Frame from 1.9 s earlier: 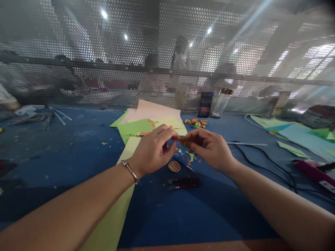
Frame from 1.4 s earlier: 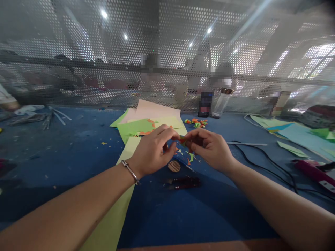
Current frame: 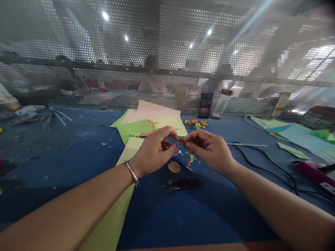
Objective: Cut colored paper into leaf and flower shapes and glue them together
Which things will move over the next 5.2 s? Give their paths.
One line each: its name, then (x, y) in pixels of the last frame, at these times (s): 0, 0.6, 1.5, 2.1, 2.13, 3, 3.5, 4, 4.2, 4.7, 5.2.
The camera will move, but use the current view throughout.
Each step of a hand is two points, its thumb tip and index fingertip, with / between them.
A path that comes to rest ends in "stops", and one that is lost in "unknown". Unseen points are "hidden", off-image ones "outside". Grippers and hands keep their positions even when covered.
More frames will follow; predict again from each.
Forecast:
small green and orange paper flower: (182, 140) (183, 140) (182, 144) (181, 145) (182, 145) (180, 147) (180, 148) (181, 147) (180, 148) stops
left hand: (176, 147)/(178, 142) (176, 147)/(180, 142) (182, 148)/(179, 142) (181, 149)/(178, 142) (181, 149)/(178, 142) (180, 150)/(177, 148) (178, 153)/(177, 152) (177, 152)/(178, 150) (175, 152)/(177, 152) stops
right hand: (186, 144)/(186, 143) (186, 144)/(186, 143) (186, 146)/(185, 144) (185, 146)/(184, 144) (185, 146)/(184, 144) (184, 149)/(181, 149) (183, 151)/(180, 151) (183, 150)/(181, 149) (184, 151)/(181, 150) (184, 150)/(181, 150) (184, 152)/(180, 152)

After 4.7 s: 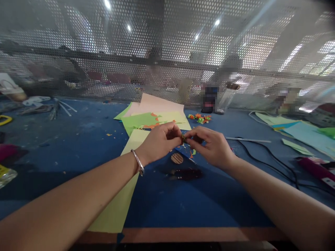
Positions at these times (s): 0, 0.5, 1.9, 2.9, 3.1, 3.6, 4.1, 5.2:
small green and orange paper flower: (183, 138) (183, 140) (182, 138) (181, 138) (181, 139) (181, 139) (174, 133) (170, 127)
blue hot glue gun: (227, 142) (227, 142) (227, 142) (227, 142) (227, 142) (227, 142) (213, 140) (227, 114)
left hand: (182, 141)/(181, 140) (181, 143)/(180, 142) (177, 141)/(178, 141) (177, 141)/(178, 142) (176, 143)/(177, 143) (177, 144)/(178, 144) (171, 136)/(170, 135) (170, 131)/(165, 128)
right hand: (188, 140)/(185, 140) (187, 142)/(184, 142) (186, 139)/(182, 140) (185, 140)/(181, 140) (185, 141)/(181, 142) (185, 142)/(183, 143) (203, 134)/(205, 137) (225, 117)/(225, 121)

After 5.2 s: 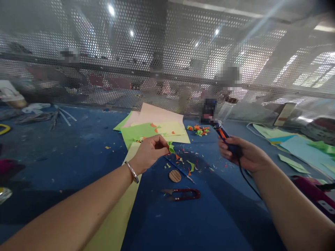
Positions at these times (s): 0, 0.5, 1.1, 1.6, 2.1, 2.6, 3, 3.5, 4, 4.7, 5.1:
blue hot glue gun: (226, 138) (231, 131) (208, 142) (208, 144) (207, 145) (208, 146) (208, 146) (208, 146) (208, 146) (208, 145) (211, 139)
left hand: (170, 152)/(166, 148) (173, 150)/(169, 146) (173, 151)/(169, 148) (173, 153)/(170, 149) (174, 154)/(171, 150) (174, 153)/(171, 150) (174, 154)/(171, 150) (174, 154)/(171, 151) (175, 154)/(171, 150) (174, 156)/(172, 151) (171, 147)/(167, 144)
right hand: (224, 140)/(225, 143) (230, 132)/(225, 135) (200, 152)/(203, 150) (200, 153)/(204, 147) (200, 154)/(204, 148) (201, 155)/(204, 147) (201, 155)/(204, 148) (202, 155)/(204, 148) (203, 155)/(204, 149) (200, 154)/(204, 148) (204, 145)/(206, 152)

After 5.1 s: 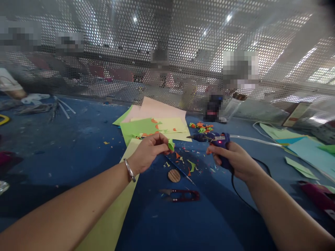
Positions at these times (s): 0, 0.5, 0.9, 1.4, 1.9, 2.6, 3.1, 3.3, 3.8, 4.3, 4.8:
small green and orange paper flower: (171, 146) (168, 144) (168, 143) (166, 142) (166, 141) (173, 153) (174, 155) (174, 154) (174, 153) (176, 153) (176, 149)
blue hot glue gun: (216, 141) (208, 150) stops
tiny yellow-green paper sliver: (166, 165) (166, 165) (166, 165) (164, 165) (169, 157) (178, 155) hidden hidden hidden hidden hidden
left hand: (171, 148)/(167, 144) (168, 143)/(166, 141) (167, 144)/(166, 141) (166, 142)/(164, 140) (166, 142)/(164, 140) (169, 154)/(171, 153) (169, 156)/(172, 155) (171, 155)/(172, 154) (172, 154)/(172, 153) (176, 152)/(173, 151) (176, 149)/(172, 148)
right hand: (207, 147)/(209, 154) (207, 153)/(220, 162) (175, 168)/(175, 168) (171, 164)/(170, 167) (176, 157)/(175, 160) (182, 156)/(182, 158) (182, 157)/(182, 160) (182, 157)/(180, 159) (181, 157)/(180, 155) (182, 156)/(180, 153) (182, 155)/(181, 151)

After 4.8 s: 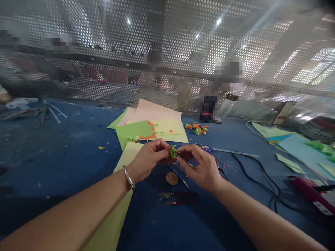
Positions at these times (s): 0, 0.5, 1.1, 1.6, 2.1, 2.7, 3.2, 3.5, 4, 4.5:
left hand: (174, 152)/(169, 151) (175, 153)/(170, 153) (173, 154)/(170, 155) (169, 157)/(170, 157) (169, 157)/(169, 157) (172, 157)/(171, 156) (171, 157)/(171, 157) (171, 158)/(171, 158) (171, 157)/(171, 157) (171, 151)/(170, 152)

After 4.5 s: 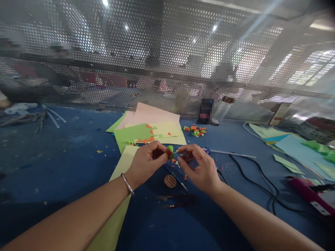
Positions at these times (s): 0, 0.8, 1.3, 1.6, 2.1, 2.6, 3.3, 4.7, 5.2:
small green and orange paper flower: (170, 151) (177, 144) (192, 132) (192, 132) hidden hidden hidden hidden hidden
long pale yellow-green paper strip: (113, 213) (113, 213) (113, 213) (113, 213) (113, 213) (113, 213) (121, 203) (109, 207) (109, 207)
left hand: (168, 154)/(168, 155) (168, 151)/(166, 152) (159, 146)/(158, 149) (160, 146)/(158, 148) (171, 180)/(168, 174) (172, 189)/(173, 183) (134, 140)/(129, 142) (164, 162)/(166, 152) (124, 139)/(116, 127)
right hand: (181, 158)/(180, 153) (184, 150)/(184, 151) (202, 125)/(204, 129) (195, 137)/(196, 140) (179, 180)/(180, 182) (190, 183)/(191, 184) (192, 168)/(193, 169) (181, 173)/(182, 174) (183, 174)/(183, 174)

